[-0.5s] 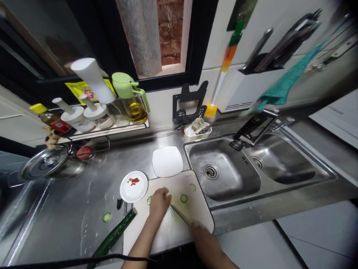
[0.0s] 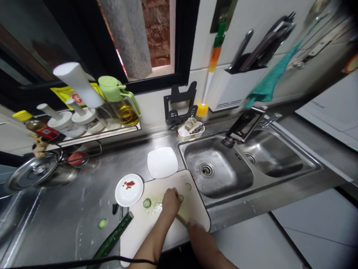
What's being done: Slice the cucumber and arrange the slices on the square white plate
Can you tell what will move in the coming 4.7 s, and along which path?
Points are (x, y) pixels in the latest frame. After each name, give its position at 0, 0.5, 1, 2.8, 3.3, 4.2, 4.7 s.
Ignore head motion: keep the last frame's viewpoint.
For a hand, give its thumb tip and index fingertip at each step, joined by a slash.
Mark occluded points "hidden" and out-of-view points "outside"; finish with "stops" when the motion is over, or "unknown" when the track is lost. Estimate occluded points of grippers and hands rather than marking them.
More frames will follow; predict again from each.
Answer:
black-handled kitchen knife: (183, 221) (182, 218) (182, 215) (182, 213) (182, 215) (195, 191) (193, 190)
thin cucumber slice: (180, 198) (176, 198) (166, 201) (166, 201) (148, 202) stops
left hand: (177, 198)/(178, 197) (171, 197)/(174, 197) (161, 202)/(164, 205) (161, 200)/(164, 204) (143, 204)/(145, 204) (150, 215)/(149, 206) (150, 215)/(149, 206)
right hand: (196, 230)/(189, 226) (198, 229)/(190, 226) (199, 229)/(189, 221) (196, 226)/(188, 221) (199, 227)/(189, 220) (202, 216)/(194, 198) (197, 209)/(192, 196)

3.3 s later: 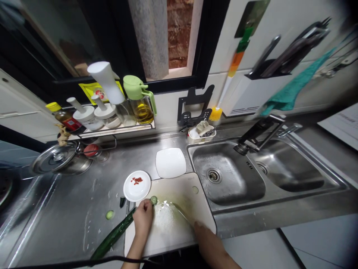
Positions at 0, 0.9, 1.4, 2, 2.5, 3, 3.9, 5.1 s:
black-handled kitchen knife: (187, 218) (203, 195) (202, 194) (205, 214) stops
square white plate: (171, 163) (171, 163) (171, 163) (171, 163) (171, 162) (174, 171) (176, 190) (177, 196)
left hand: (150, 202)/(151, 202) (155, 214)/(155, 205) (156, 213)/(155, 205) (156, 212)/(155, 203) (155, 212)/(156, 203) (155, 212)/(154, 203) (156, 212)/(154, 202) (153, 208)/(149, 199)
right hand: (205, 233)/(194, 224) (208, 222)/(201, 202) (203, 214)/(199, 200) (191, 177)/(190, 176) (182, 164)/(183, 166) (188, 175)/(192, 177) (192, 195)/(195, 196) (195, 204)/(195, 201)

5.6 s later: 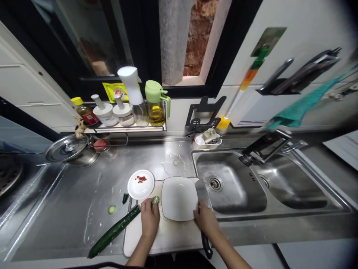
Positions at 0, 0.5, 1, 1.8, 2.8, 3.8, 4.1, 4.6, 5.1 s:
thin cucumber slice: (156, 200) (166, 198) (175, 199) (180, 189) (179, 183) stops
left hand: (155, 202)/(155, 199) (165, 201)/(165, 201) (175, 194)/(175, 200) (177, 185)/(178, 185) (177, 180)/(179, 179) (165, 187)/(167, 182) (153, 202)/(154, 197) (154, 202)/(154, 198) (153, 201)/(154, 203)
right hand: (198, 210)/(197, 205) (183, 205)/(178, 197) (181, 201)/(179, 203) (185, 190)/(182, 190) (182, 187)/(178, 186) (187, 195)/(182, 191) (188, 203)/(184, 201) (189, 208)/(183, 204) (188, 208)/(183, 205)

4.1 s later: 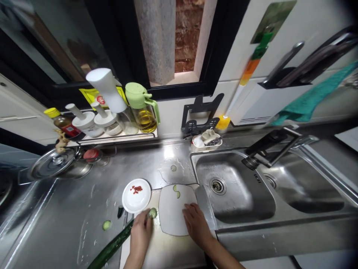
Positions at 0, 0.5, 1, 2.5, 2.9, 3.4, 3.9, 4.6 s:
thin cucumber slice: (153, 213) (153, 213) (153, 213) (165, 219) (172, 211) (177, 207) (176, 195) (177, 192)
left hand: (149, 216)/(150, 210) (149, 216)/(150, 210) (149, 214)/(149, 217) (163, 217)/(161, 220) (171, 206)/(172, 214) (176, 206)/(175, 203) (171, 196)/(172, 196) (171, 192)/(174, 191)
right hand: (188, 215)/(182, 212) (188, 220)/(182, 216) (188, 220)/(182, 217) (178, 216)/(173, 210) (177, 213)/(175, 214) (182, 209)/(181, 212) (183, 192)/(180, 194) (180, 187)/(178, 189)

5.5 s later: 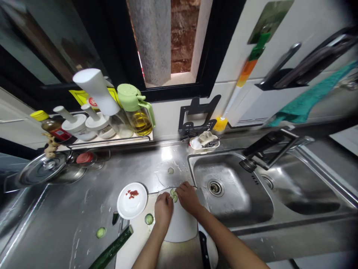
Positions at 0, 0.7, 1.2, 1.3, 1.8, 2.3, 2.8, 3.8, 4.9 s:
thin cucumber slice: (149, 219) (149, 219) (149, 219) (149, 219) (155, 218) (174, 223) (180, 225) (187, 208) (188, 212)
left hand: (169, 197)/(171, 197) (146, 221)/(145, 214) (146, 221)/(147, 215) (146, 222)/(148, 216) (153, 223)/(152, 223) (174, 221)/(172, 221) (181, 221)/(181, 219) (182, 215)/(185, 212) (184, 215)/(189, 215)
right hand: (178, 192)/(176, 194) (184, 224)/(180, 227) (183, 226)/(180, 229) (183, 227)/(180, 230) (180, 228)/(175, 229) (177, 221)/(176, 222) (183, 226)/(182, 226) (191, 206)/(191, 209) (196, 224)/(190, 212)

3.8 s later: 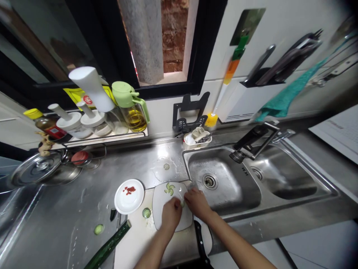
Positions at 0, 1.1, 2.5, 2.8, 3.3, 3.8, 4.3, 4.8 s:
thin cucumber slice: (147, 213) (147, 213) (146, 212) (146, 212) (154, 215) (171, 220) (180, 216) (184, 204)
left hand: (178, 206)/(181, 203) (180, 206)/(184, 205) (144, 217)/(145, 211) (143, 216)/(145, 214) (153, 218)/(152, 219) (170, 214)/(169, 220) (180, 213)/(178, 211) (180, 203)/(181, 204)
right hand: (186, 197)/(186, 200) (191, 213)/(185, 203) (182, 227)/(178, 219) (182, 229)/(177, 222) (175, 226)/(169, 220) (175, 218)/(173, 220) (184, 219)/(182, 217) (189, 210)/(185, 210)

